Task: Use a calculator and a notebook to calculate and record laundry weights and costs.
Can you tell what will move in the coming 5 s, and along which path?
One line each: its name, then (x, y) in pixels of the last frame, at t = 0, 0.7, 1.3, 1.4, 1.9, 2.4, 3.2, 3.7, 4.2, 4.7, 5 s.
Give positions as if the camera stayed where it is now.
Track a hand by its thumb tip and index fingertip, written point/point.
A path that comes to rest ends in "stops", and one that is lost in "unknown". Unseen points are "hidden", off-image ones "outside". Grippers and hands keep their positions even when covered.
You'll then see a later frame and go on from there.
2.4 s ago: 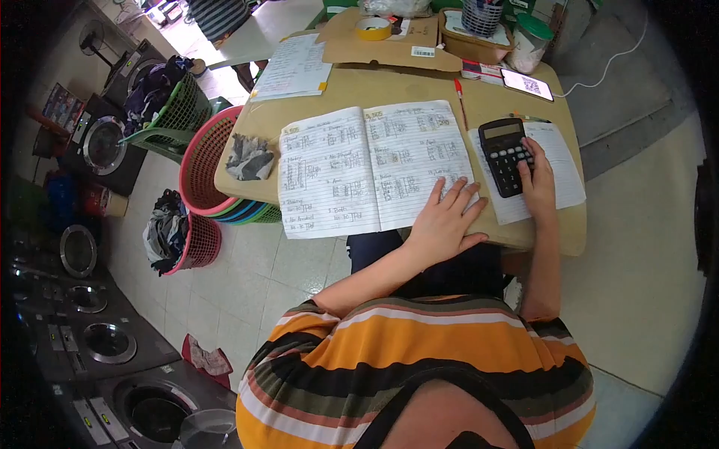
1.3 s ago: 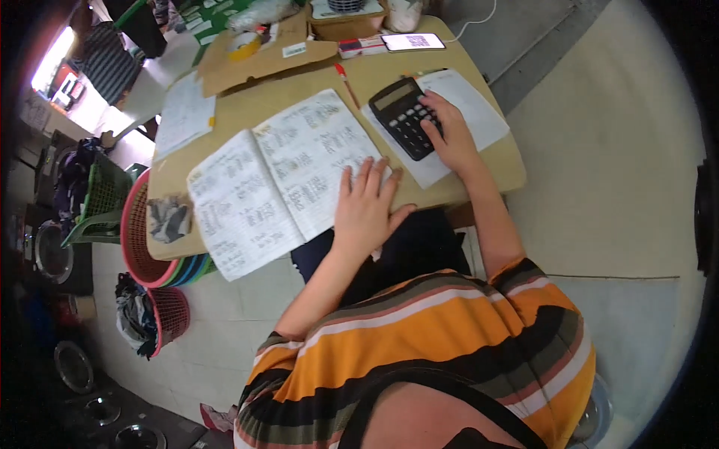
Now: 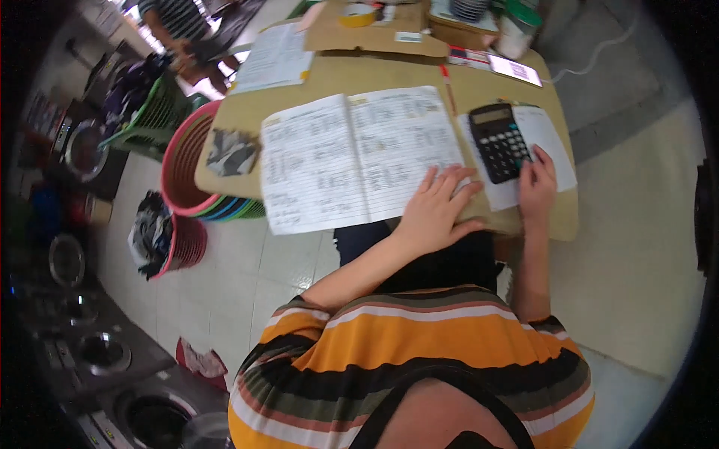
left hand: (475, 217)/(475, 179) (373, 184)/(346, 152) (383, 191)/(352, 150) (383, 191)/(353, 150) (381, 189)/(352, 150) (389, 186)/(356, 148) unknown
right hand: (525, 162)/(525, 161) (518, 158)/(516, 154) (503, 154)/(501, 146) (497, 154)/(495, 147) (512, 166)/(514, 170) (527, 154)/(527, 155) (494, 156)/(496, 152) (525, 159)/(522, 166) (529, 156)/(528, 155) (494, 154)/(496, 152) (502, 170)/(508, 181)

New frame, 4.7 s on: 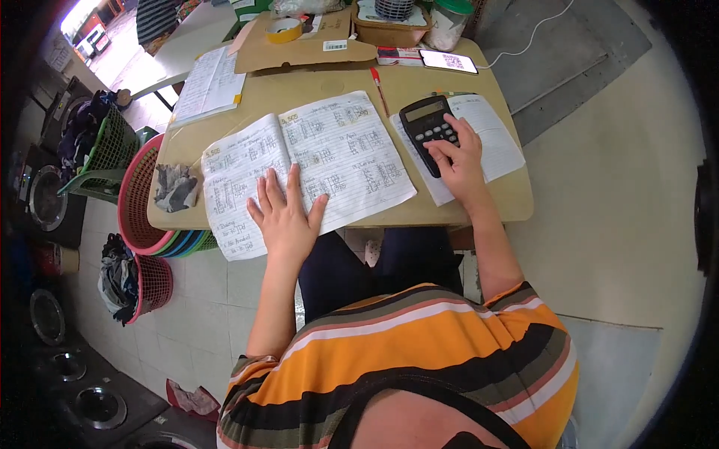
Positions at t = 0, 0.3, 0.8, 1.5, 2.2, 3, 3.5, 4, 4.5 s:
right hand: (434, 148)/(435, 145) (443, 162)/(451, 172) (466, 144)/(466, 144) (440, 161)/(439, 157) (464, 154)/(466, 162) (463, 151)/(462, 149) (438, 142)/(440, 141) (463, 152)/(463, 156) (472, 144)/(470, 140)

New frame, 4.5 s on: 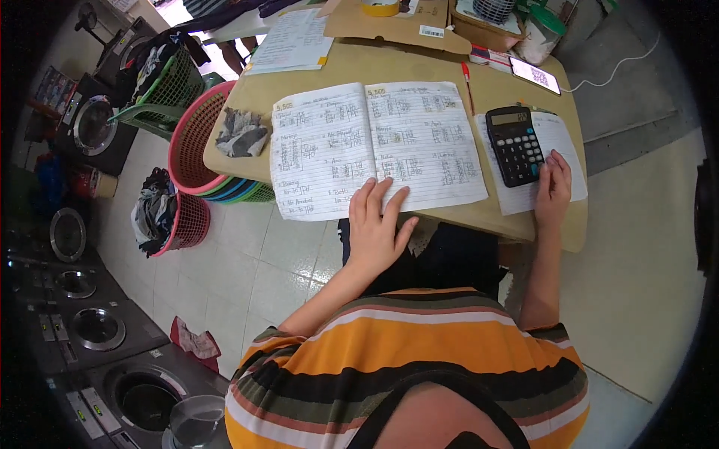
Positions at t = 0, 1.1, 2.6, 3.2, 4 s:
left hand: (412, 217)/(404, 191) (404, 212)/(401, 188) (405, 156)/(382, 125) unknown
right hand: (546, 165)/(545, 160) (515, 181)/(518, 180) (508, 159)/(508, 156) (542, 164)/(541, 171) (533, 164)/(532, 161)

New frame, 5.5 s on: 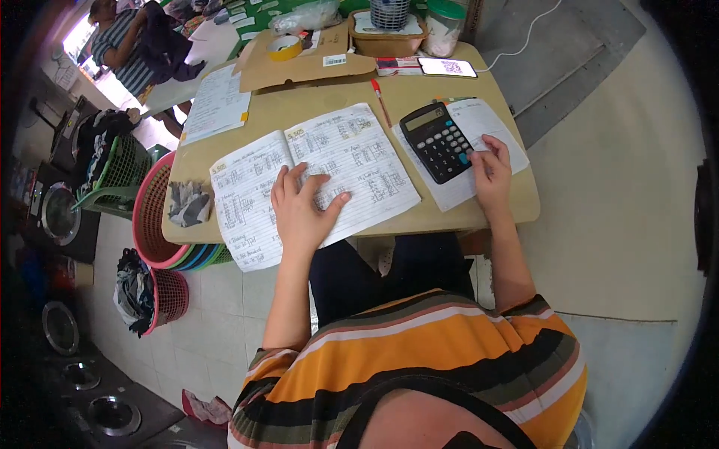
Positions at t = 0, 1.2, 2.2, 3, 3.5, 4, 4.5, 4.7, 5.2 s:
left hand: (343, 195)/(324, 180) (355, 209)/(326, 176) stops
right hand: (472, 153)/(471, 154) (461, 158)/(458, 155) (473, 152)/(473, 154) (454, 163)/(453, 158) (448, 162)/(452, 163) (470, 153)/(472, 160) (463, 154)/(462, 151) (456, 160)/(455, 159) (448, 158)/(453, 161)

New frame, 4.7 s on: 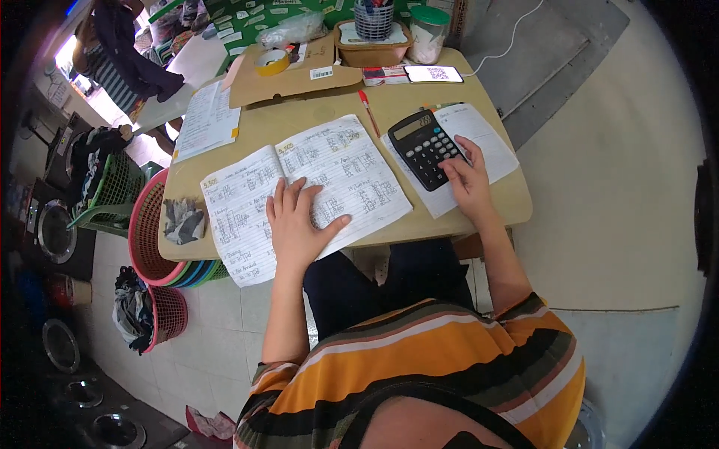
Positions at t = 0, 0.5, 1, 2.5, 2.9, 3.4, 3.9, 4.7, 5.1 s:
right hand: (445, 166)/(444, 165) (437, 165)/(442, 167) (463, 156)/(463, 161) (433, 162)/(437, 163) (458, 154)/(461, 159) stops

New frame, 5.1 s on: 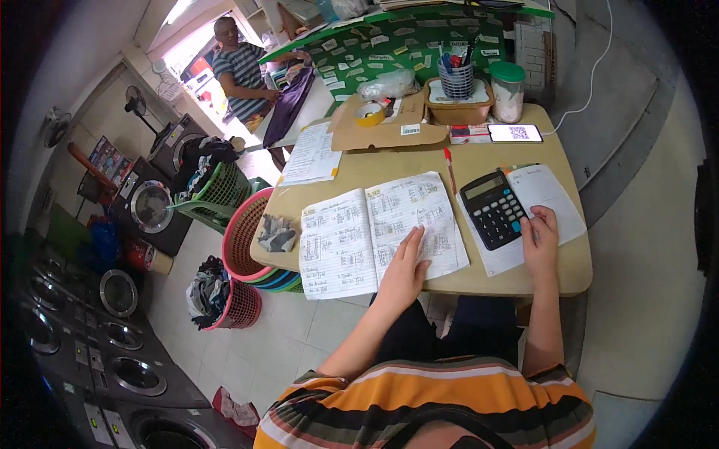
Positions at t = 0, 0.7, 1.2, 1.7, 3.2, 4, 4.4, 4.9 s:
left hand: (424, 263)/(419, 228) (380, 266)/(376, 264) (351, 271)/(348, 286) (328, 279)/(338, 295) (365, 236)/(346, 225) (366, 236)/(346, 224) unknown
right hand: (523, 219)/(527, 225) (526, 215)/(528, 223) (527, 215)/(530, 223) (529, 213)/(532, 217) (521, 219)/(524, 224) (511, 225)/(508, 220) (502, 212)/(504, 211) (509, 225)/(514, 231)

